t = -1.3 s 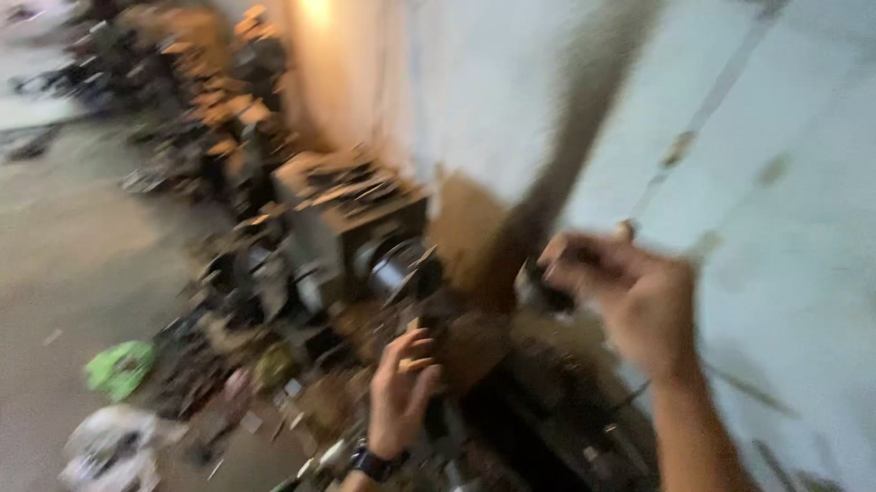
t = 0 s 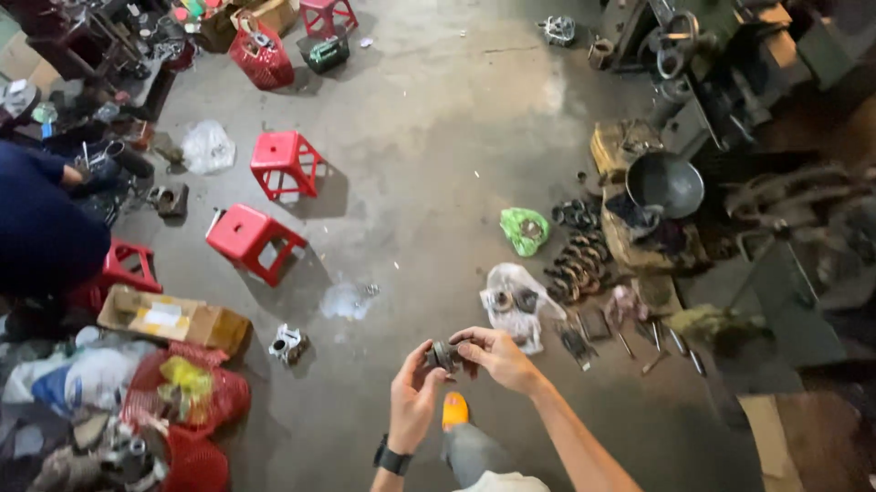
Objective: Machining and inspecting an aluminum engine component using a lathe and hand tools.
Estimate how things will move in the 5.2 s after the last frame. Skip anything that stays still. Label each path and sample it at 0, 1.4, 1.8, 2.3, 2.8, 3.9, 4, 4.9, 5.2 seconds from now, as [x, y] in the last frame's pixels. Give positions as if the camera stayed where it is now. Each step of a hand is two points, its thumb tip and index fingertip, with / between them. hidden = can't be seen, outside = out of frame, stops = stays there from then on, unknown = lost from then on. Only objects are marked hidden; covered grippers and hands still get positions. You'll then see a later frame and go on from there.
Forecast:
small round metal gear with shaft: [443, 357] outside outside outside outside outside stops
left hand: [440, 373]/[432, 343] outside outside outside outside outside outside outside outside
right hand: [462, 348]/[453, 345] outside outside outside outside outside outside outside outside

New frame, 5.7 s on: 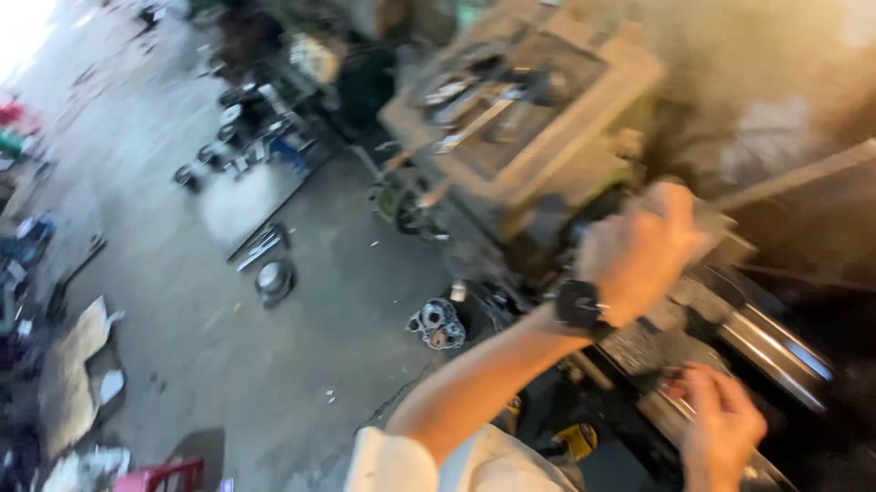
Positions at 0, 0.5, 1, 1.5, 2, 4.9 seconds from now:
T-handle chuck key: [712, 212] [633, 209] stops
lathe carriage with tool post: outside outside outside outside [872, 482] outside
left hand: [709, 239]/[666, 209] outside outside outside outside [485, 419]/[504, 403]
right hand: [695, 378]/[687, 371] outside outside outside outside [636, 439]/[658, 471]

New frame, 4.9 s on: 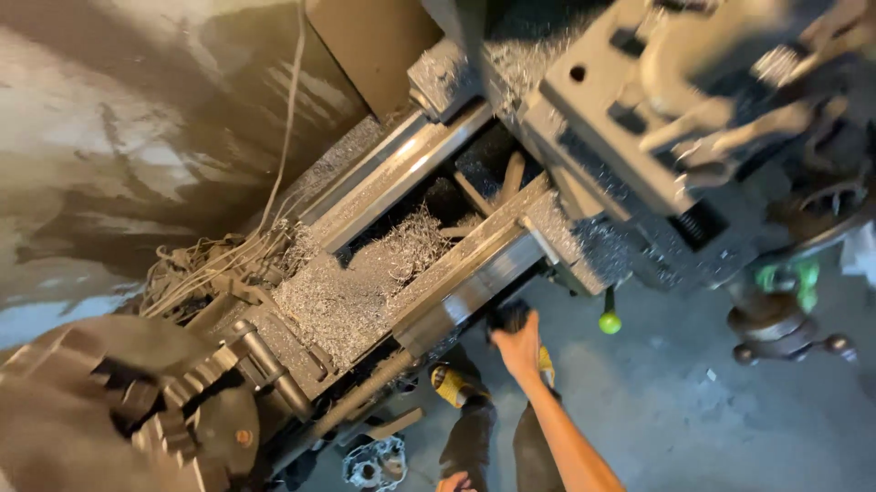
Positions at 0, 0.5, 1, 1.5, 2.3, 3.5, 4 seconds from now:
set of toothed chuck jaws: [508, 320] outside outside outside outside outside outside
left hand: [481, 490]/[461, 461] outside outside outside outside unknown
right hand: [491, 328]/[521, 307] outside outside outside outside [304, 397]/[298, 393] [307, 363]/[308, 355]

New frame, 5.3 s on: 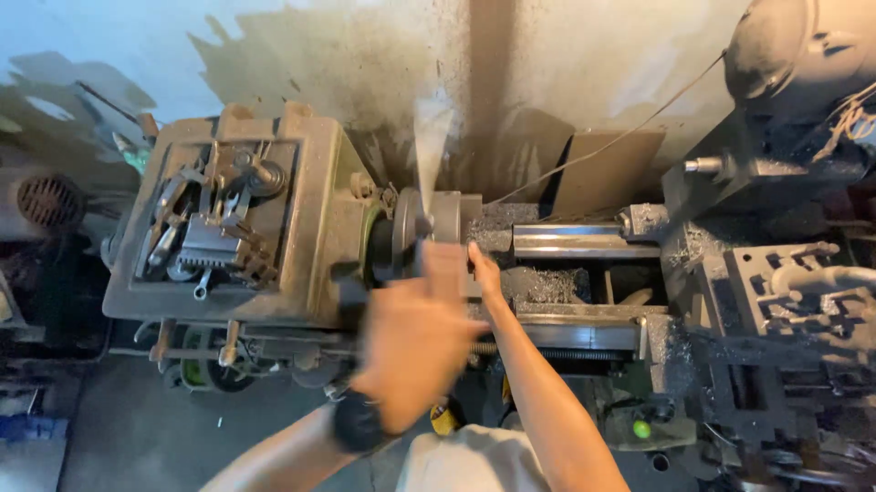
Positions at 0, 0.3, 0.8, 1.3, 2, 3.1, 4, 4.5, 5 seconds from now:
T-handle chuck key: [424, 227] [414, 243] [408, 250] [422, 227] [411, 237] [399, 227] [411, 224] [410, 226] [411, 215]
left hand: [498, 243]/[473, 183] [408, 224]/[345, 179] [444, 182]/[420, 141] [441, 267]/[383, 208] [389, 233]/[344, 186] [325, 197]/[321, 172] [327, 204]/[345, 171] [353, 212]/[352, 172] [356, 224]/[344, 210]

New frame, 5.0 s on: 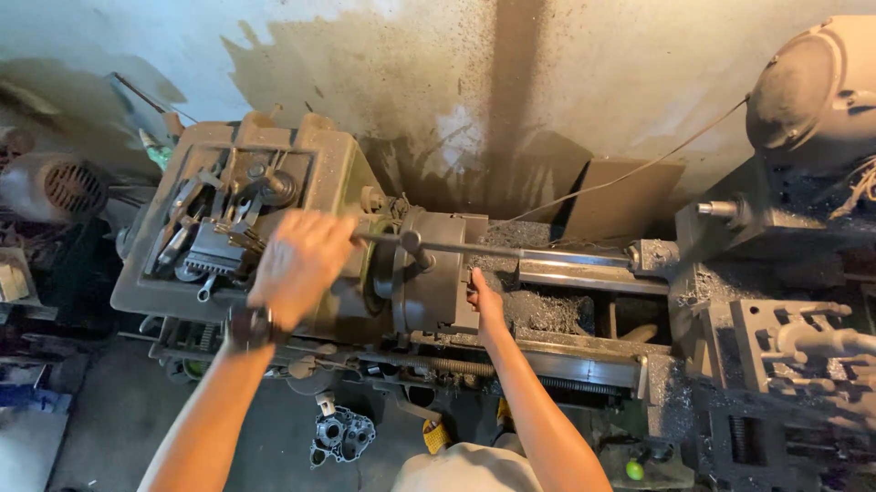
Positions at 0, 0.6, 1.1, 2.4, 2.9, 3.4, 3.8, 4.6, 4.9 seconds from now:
T-handle chuck key: [412, 242] [427, 250] hidden [415, 265] [423, 246] [425, 267] [425, 268] [407, 270] [409, 259]
left hand: [356, 247]/[346, 232] [513, 335]/[517, 255] [469, 211]/[442, 176] [432, 301]/[364, 236] [511, 334]/[500, 236] [471, 230]/[445, 168] [456, 231]/[420, 168] [389, 248]/[367, 253] [438, 223]/[405, 186]
right hand: [477, 272]/[467, 285] [470, 258]/[469, 248] [468, 267]/[457, 268] [468, 271]/[457, 291] [473, 277]/[465, 277] [470, 272]/[456, 289] stops

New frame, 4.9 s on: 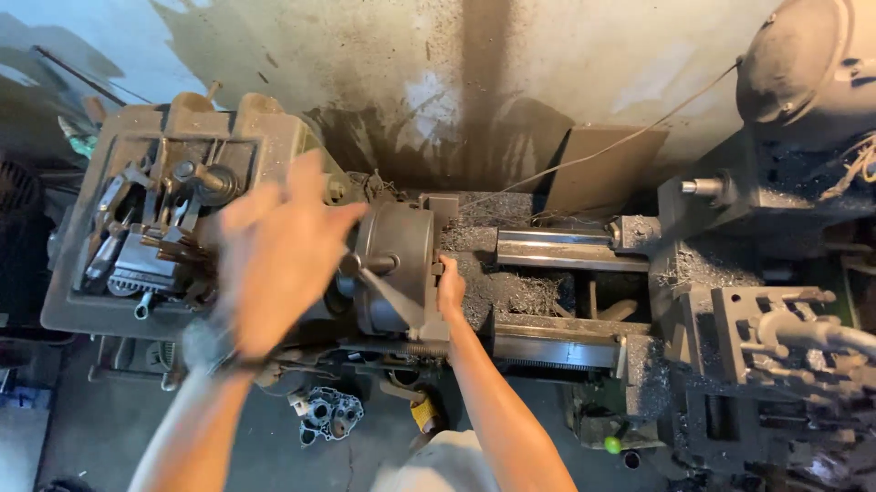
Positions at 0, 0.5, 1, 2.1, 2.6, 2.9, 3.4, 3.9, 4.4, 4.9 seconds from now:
T-handle chuck key: [356, 267] [380, 261] hidden [378, 256] [385, 254] [388, 252] [371, 264] [355, 275] [368, 264] hidden
left hand: [387, 223]/[346, 180] [395, 289]/[333, 234] [454, 311]/[429, 211] [461, 362]/[406, 260] [430, 239]/[413, 182] [487, 387]/[468, 273] [453, 247]/[436, 206] [368, 248]/[312, 187] [451, 355]/[406, 258] [469, 298]/[430, 211]
right hand: [446, 256]/[435, 272] [449, 254]/[437, 272] [448, 252]/[434, 266] [452, 255]/[436, 271] [447, 254]/[428, 271] [447, 255]/[429, 249] [447, 258]/[429, 259] [449, 256]/[434, 259] [446, 252]/[433, 259] [454, 254]/[444, 258]

